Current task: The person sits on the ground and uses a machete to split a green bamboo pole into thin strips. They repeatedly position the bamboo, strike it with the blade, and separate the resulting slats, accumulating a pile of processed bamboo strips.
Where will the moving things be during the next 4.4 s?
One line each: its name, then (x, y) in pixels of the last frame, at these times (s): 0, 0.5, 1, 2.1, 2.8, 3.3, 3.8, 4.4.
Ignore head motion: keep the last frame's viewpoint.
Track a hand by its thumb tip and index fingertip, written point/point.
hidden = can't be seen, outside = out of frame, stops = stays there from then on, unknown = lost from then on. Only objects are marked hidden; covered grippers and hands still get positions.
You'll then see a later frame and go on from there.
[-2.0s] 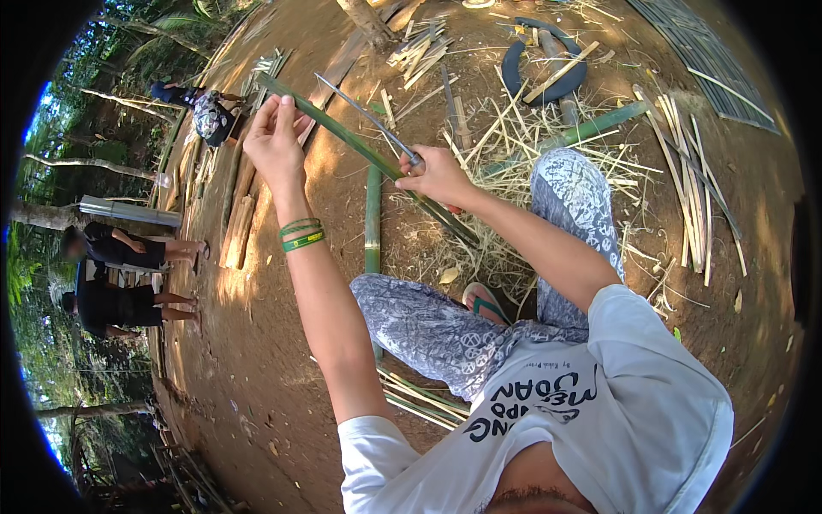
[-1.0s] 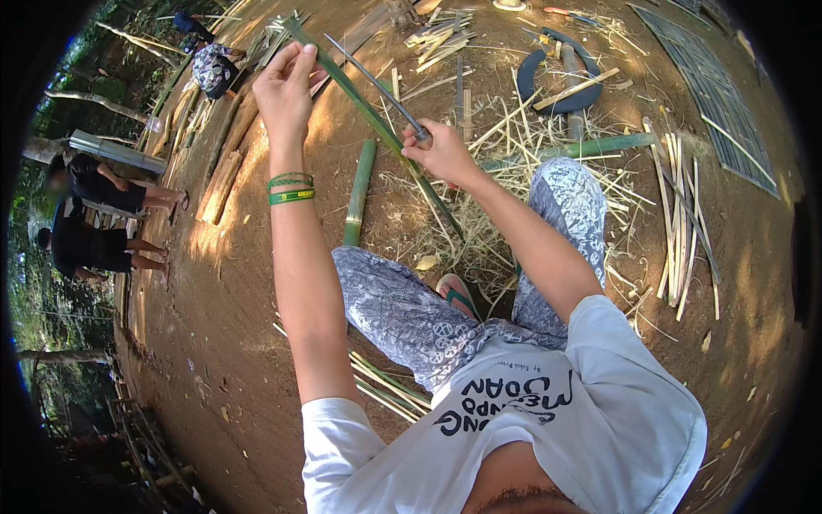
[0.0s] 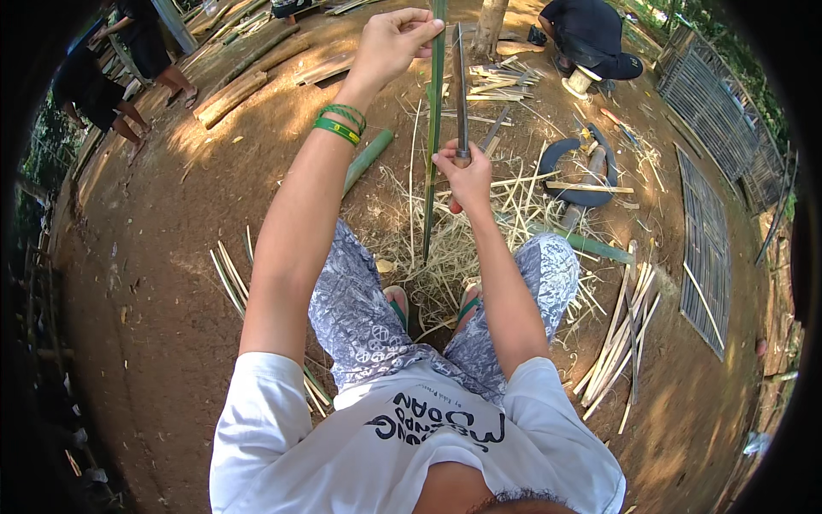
machete with reddish handle: (461, 109) (462, 110) (461, 111) (447, 124) (446, 111) (454, 59) (427, 49) (405, 115)
long green bamboo strip: (434, 122) (434, 121) (433, 122) (427, 125) (424, 125) (419, 87) (384, 79) (364, 115)
left hand: (441, 25)/(437, 21) (441, 27)/(436, 24) (439, 25)/(434, 25) (431, 18)/(427, 24) (424, 5)/(424, 12) outside outside (335, 13)/(341, 14)
right hand: (436, 156)/(448, 147) (436, 158)/(447, 149) (436, 157)/(446, 148) (428, 168)/(439, 157) (428, 154)/(437, 144) (425, 101)/(436, 92) (390, 91)/(403, 80) (378, 149)/(388, 143)

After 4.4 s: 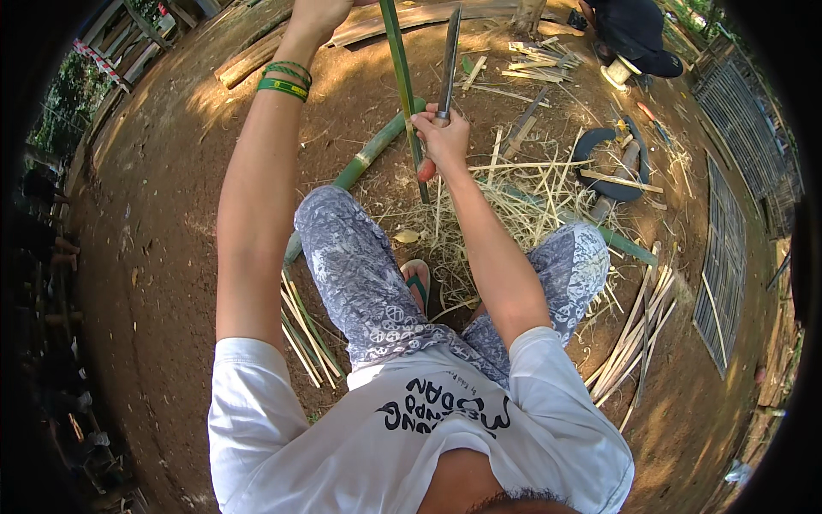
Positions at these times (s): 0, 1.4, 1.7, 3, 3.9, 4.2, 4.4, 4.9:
machete with reddish handle: (447, 84) (472, 172) (468, 168) (723, 173) (721, 218) (716, 226) (714, 233) (715, 244)
long green bamboo strip: (403, 80) (389, 73) (328, 17) (513, 81) (539, 127) (530, 118) (529, 113) (525, 110)
right hand: (415, 117)/(426, 111) (450, 189)/(453, 191) (441, 187)/(448, 182) (685, 144)/(692, 149) (692, 191)/(691, 191) (696, 199)/(694, 199) (700, 206)/(697, 208) (701, 216)/(699, 217)

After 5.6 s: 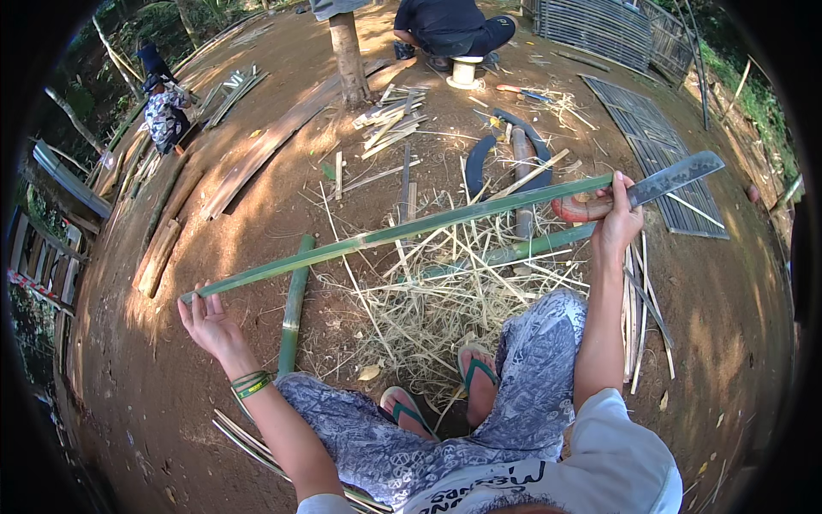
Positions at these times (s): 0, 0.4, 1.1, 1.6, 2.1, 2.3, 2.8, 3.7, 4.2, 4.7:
machete with reddish handle: (651, 188) (649, 186) (644, 177) (640, 144) (603, 86) (580, 72) (438, 154) (354, 320) (378, 330) (391, 335)
long green bamboo strip: (392, 234) (410, 231) (416, 231) (443, 252) (464, 287) (455, 286) (383, 310) (380, 370) (399, 378) (418, 378)
left hand: (195, 299)/(181, 298) (193, 305)/(188, 301) (240, 302)/(245, 303) (272, 292)/(266, 291) (494, 198)/(489, 152) (478, 199)/(476, 163) (358, 237)/(330, 186) (384, 374)/(371, 365) (400, 377)/(389, 370) (415, 379)/(408, 368)
right hand: (619, 175)/(617, 175) (611, 176)/(612, 174) (600, 168)/(600, 168) (588, 147)/(587, 146) (501, 165)/(505, 155) (483, 173)/(482, 152) (552, 259)/(439, 222) (473, 414)/(404, 362) (479, 409)/(417, 360) (485, 411)/(431, 361)

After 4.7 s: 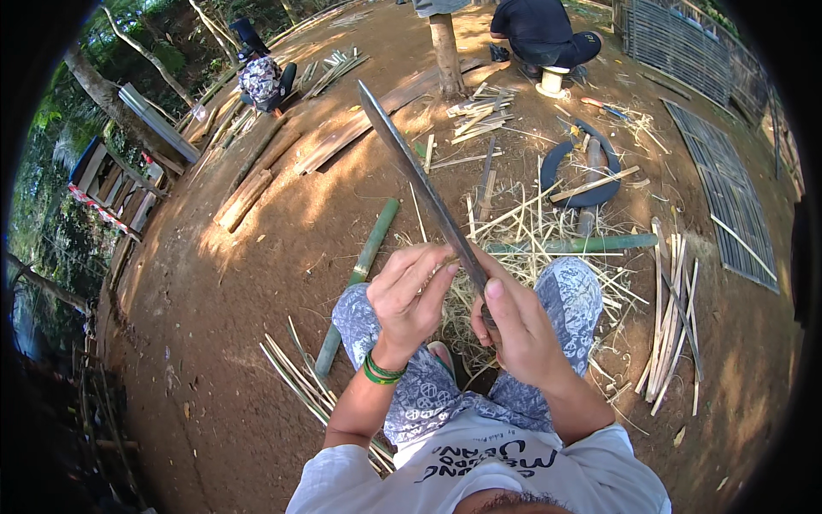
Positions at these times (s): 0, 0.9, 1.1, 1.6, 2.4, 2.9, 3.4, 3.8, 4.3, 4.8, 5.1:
machete with reddish handle: (439, 212) (474, 196) (465, 177) (464, 171) (471, 176) (470, 182) (483, 194) (452, 210) (445, 207) (445, 195) (424, 206)
long green bamboo strip: (452, 262) (418, 261) hidden hidden hidden hidden hidden (444, 241) (438, 240) (433, 239) (429, 239)
thin dark green bamboo sliver: hidden hidden (253, 267) (311, 430) (289, 416) stops
left hand: (450, 267)/(447, 248) (393, 260)/(383, 255) (194, 313)/(183, 318) (323, 467)/(330, 483) (458, 239)/(432, 230) (466, 230)/(452, 229) (475, 238)/(464, 234) (453, 246)/(448, 231) (450, 243)/(444, 231) (444, 246)/(439, 235) (428, 249)/(421, 235)
right hand: (491, 278)/(463, 248) (512, 231)/(498, 272) (502, 213)/(493, 254) (498, 200)/(493, 241) (509, 213)/(494, 242) (508, 218)/(496, 254) (527, 229)/(512, 267) (497, 237)/(480, 290) (487, 252)/(460, 244) (483, 248)/(465, 235) (463, 255)/(444, 235)

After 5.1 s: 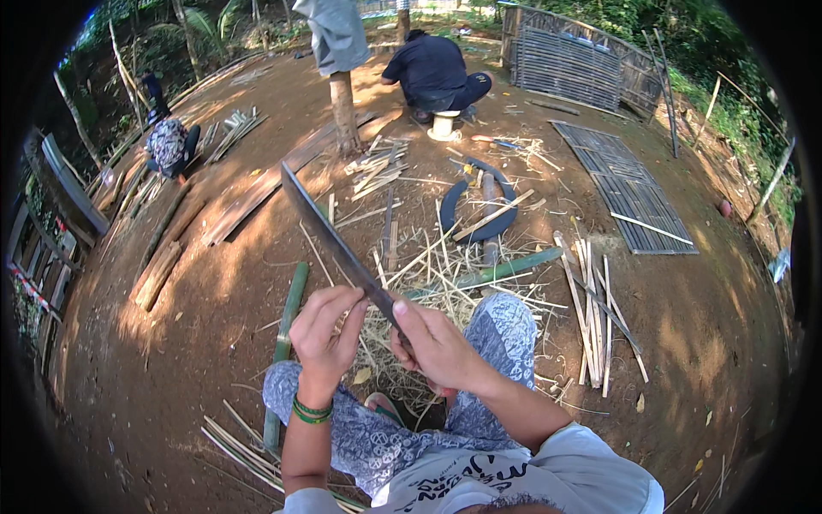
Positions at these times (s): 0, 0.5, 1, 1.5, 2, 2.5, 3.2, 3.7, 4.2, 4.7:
machete with reddish handle: (353, 267) (353, 254) (347, 262) (349, 261) (351, 262) (355, 262) (411, 309) (385, 323) (388, 321) (389, 349)
long green bamboo strip: (363, 297) (361, 286) (360, 291) (362, 290) (363, 292) (370, 291) (308, 257) (271, 236) (263, 253) (263, 253)
left hand: (363, 307)/(356, 295) (354, 300)/(346, 288) (355, 301)/(348, 289) (357, 299)/(351, 288) (360, 302)/(354, 291) (368, 303)/(364, 291) (476, 210)/(494, 117) (275, 291)/(261, 278) (286, 326)/(274, 319) (309, 284)/(301, 281)
right hand: (399, 306)/(374, 291) (399, 301)/(371, 283) (395, 302)/(367, 293) (396, 303)/(370, 289) (397, 306)/(372, 291) (404, 305)/(384, 287) (431, 319)/(414, 296) (406, 334)/(400, 347) (404, 333)/(404, 351) (394, 366)/(395, 362)

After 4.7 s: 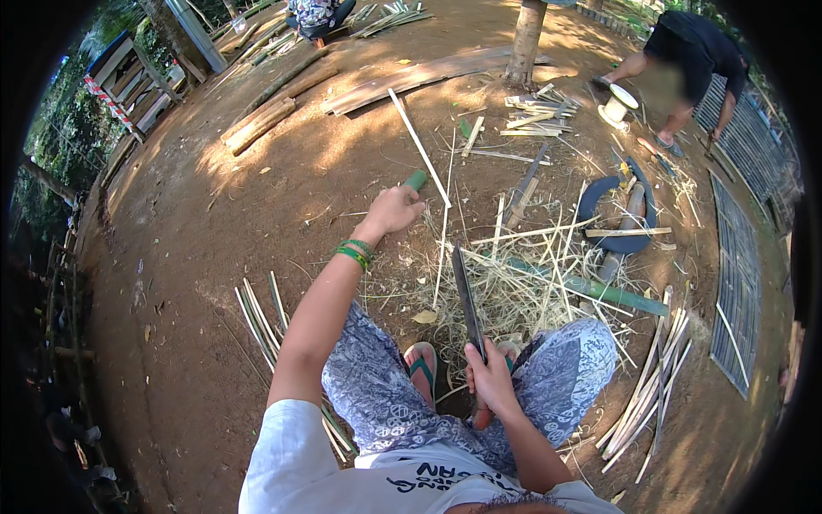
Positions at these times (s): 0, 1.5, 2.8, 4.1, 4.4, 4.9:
machete with reddish handle: (471, 324) (538, 299) (671, 136) (640, 146) (557, 220) (537, 259)
long green bamboo strip: (419, 146) (437, 171) (583, 219) (493, 180) (492, 259) (503, 318)
left hand: (421, 207)/(413, 198) (450, 249)/(461, 252) (471, 372)/(475, 367) (514, 79)/(553, 72) (482, 275)/(522, 254) (497, 335)/(524, 305)
right hand: (467, 346)/(468, 338) (518, 339)/(522, 327) (638, 149)/(630, 149) (603, 279)/(555, 207) (597, 357)/(542, 263) (573, 374)/(515, 333)

